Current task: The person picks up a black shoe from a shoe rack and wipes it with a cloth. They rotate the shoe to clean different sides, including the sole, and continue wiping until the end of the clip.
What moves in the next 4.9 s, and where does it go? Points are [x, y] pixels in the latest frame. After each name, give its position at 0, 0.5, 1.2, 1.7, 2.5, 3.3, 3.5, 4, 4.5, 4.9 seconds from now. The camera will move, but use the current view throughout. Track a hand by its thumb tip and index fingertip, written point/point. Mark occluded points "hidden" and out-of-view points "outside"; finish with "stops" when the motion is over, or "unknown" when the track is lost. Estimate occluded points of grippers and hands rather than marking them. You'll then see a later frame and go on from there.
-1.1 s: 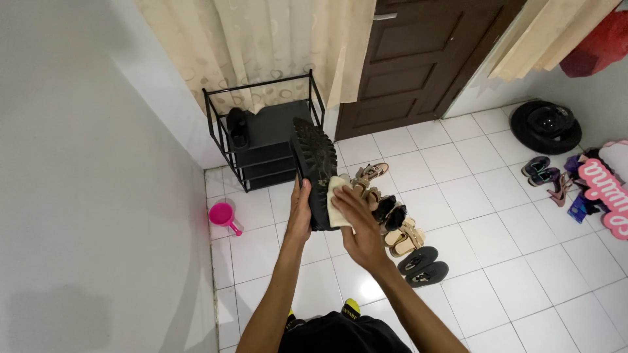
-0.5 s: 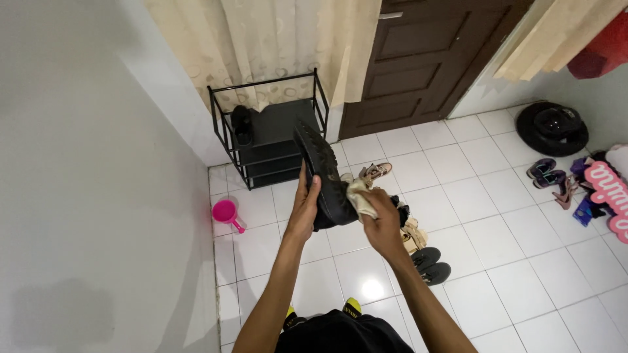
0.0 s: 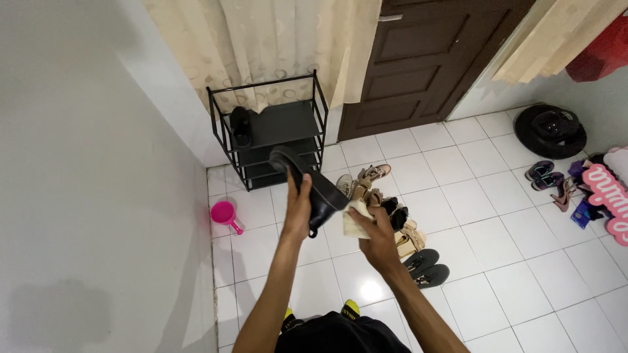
black leather shoe: [313, 186] [318, 185] [323, 193] [314, 178] [314, 173] [321, 178] [337, 182] [335, 163] [315, 188] [319, 183]
cream wiping cloth: [356, 219] [358, 211] [372, 208] [361, 226] [346, 210] [371, 211] [371, 201] [358, 206] [365, 222] [352, 234]
left hand: [310, 171]/[290, 165] [316, 169]/[297, 164] [320, 178]/[299, 171] [322, 181]/[299, 162] [324, 181]/[301, 165] [311, 177]/[294, 159] [326, 186]/[314, 167] [328, 187]/[326, 177] [327, 179]/[310, 177] [325, 178]/[309, 183]
right hand: [360, 223]/[349, 209] [360, 213]/[353, 201] [369, 212]/[371, 199] [357, 229]/[354, 218] [348, 212]/[340, 201] [371, 210]/[368, 204] [370, 196]/[367, 195] [347, 217]/[351, 194] [361, 226]/[356, 214] [354, 234]/[342, 226]

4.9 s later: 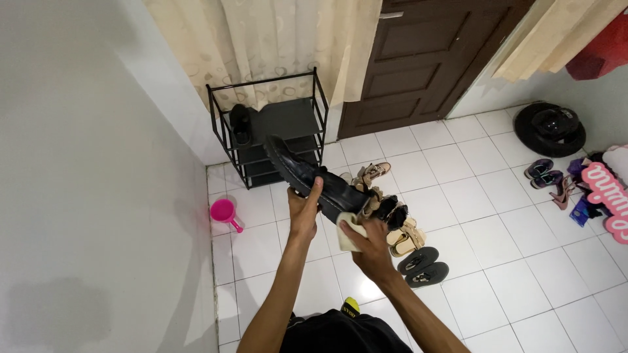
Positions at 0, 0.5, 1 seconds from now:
cream wiping cloth: [349, 231] [347, 233] [354, 202]
left hand: [322, 175]/[306, 181] [320, 173]/[301, 171] [303, 181]/[310, 187]
right hand: [351, 232]/[340, 223] [346, 233]/[337, 225] [339, 215]/[345, 204]

